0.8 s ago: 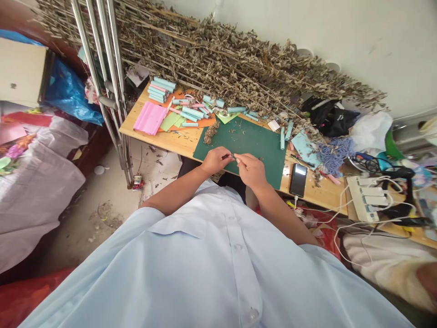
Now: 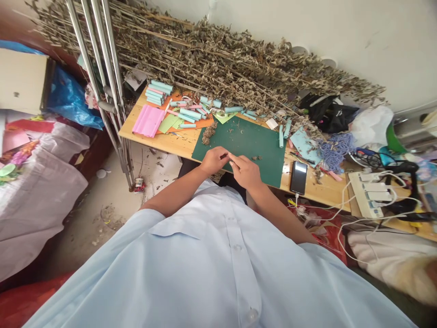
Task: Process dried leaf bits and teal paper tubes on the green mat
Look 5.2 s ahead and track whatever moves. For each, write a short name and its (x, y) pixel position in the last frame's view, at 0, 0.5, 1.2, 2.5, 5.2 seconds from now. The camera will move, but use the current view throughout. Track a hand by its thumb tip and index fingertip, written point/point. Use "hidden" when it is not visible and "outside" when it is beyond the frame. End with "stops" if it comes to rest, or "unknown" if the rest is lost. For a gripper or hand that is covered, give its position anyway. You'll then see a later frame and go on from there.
pink paper tube: (228, 156) (231, 158) (236, 164) hidden hidden
left hand: (229, 157)/(229, 158) (235, 152)/(233, 157) (239, 170)/(234, 170) (170, 114)/(171, 115) unknown
right hand: (233, 162)/(229, 154) (226, 177)/(238, 148) (227, 176)/(241, 148) (238, 165)/(236, 161) (239, 164)/(236, 163)

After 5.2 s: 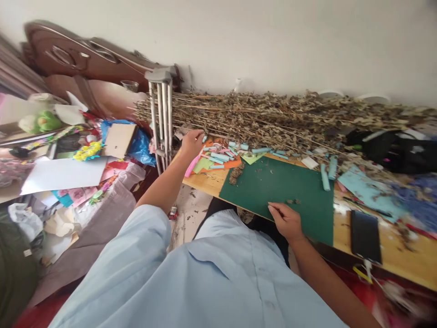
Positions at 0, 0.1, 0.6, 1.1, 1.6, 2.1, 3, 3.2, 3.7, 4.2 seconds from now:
teal paper tube: (280, 156) (280, 156) (280, 156) (280, 156) (275, 154) (270, 175) (270, 200) stops
right hand: (269, 206)/(266, 204) (269, 205)/(265, 205) (269, 204)/(263, 203) (282, 176)/(280, 169) (282, 160)/(280, 157) (273, 179)/(272, 174) (271, 203)/(266, 199) (290, 196)/(286, 194) (290, 187)/(287, 187) (290, 191)/(285, 185)

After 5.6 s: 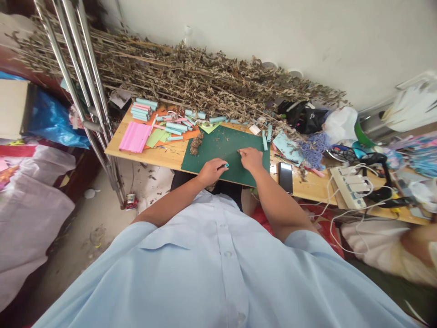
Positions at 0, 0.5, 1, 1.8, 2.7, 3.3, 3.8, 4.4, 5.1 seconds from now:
small wad of dried leaf: (239, 152) (239, 155) (238, 155) (236, 154) (230, 164) (227, 167) hidden hidden hidden
right hand: (242, 153)/(237, 154) (240, 153)/(237, 154) (239, 155)/(236, 154) (237, 154)/(234, 154) (231, 164)/(230, 163) (230, 167)/(227, 166) stops

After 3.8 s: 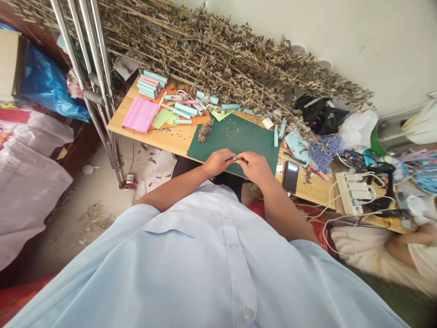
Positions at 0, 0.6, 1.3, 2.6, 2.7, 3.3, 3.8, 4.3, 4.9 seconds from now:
right hand: (239, 161)/(235, 161) (238, 159)/(237, 158) (240, 159)/(234, 159) (240, 161)/(236, 156) (239, 161)/(234, 156) (239, 159)/(236, 160) (239, 160)/(235, 153) (239, 159)/(234, 150) (259, 159)/(258, 154)

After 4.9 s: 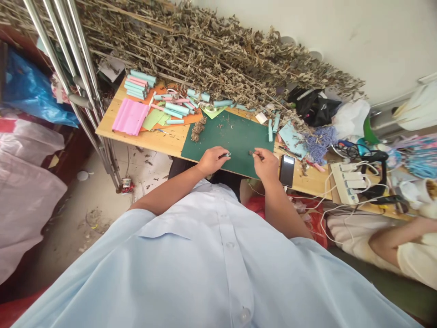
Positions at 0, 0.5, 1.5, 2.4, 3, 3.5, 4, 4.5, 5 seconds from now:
small wad of dried leaf: (251, 152) (250, 153) (231, 155) (230, 157) hidden hidden hidden hidden hidden
right hand: (255, 155)/(253, 150) (251, 153)/(249, 152) (233, 158)/(231, 154) (232, 157)/(231, 159) (231, 156)/(230, 158) (233, 157)/(228, 159) (232, 156)/(231, 159) (233, 155)/(229, 158) (232, 154)/(229, 151)

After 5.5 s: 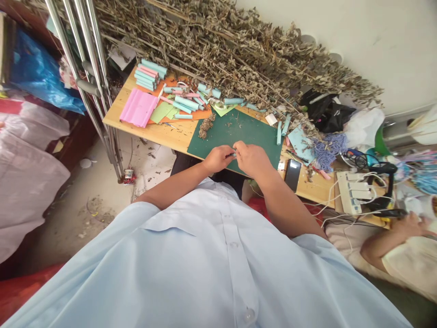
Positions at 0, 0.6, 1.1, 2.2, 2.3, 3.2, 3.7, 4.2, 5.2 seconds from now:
teal paper tube: (234, 154) (234, 155) (235, 155) (228, 148) (223, 146) (223, 147) (227, 141) stops
tuft of dried leaf bits: hidden hidden hidden hidden hidden (227, 121) (249, 157) stops
left hand: (235, 156)/(236, 157) (236, 157)/(237, 157) (235, 157)/(236, 157) (228, 151)/(229, 149) (224, 148)/(225, 145) (223, 150)/(224, 148) (228, 143)/(227, 140) stops
right hand: (239, 154)/(234, 149) (241, 159)/(235, 158) (238, 159)/(235, 157) (237, 149)/(235, 146) (235, 146)/(232, 143) (229, 126)/(225, 119) (251, 161)/(248, 155) stops

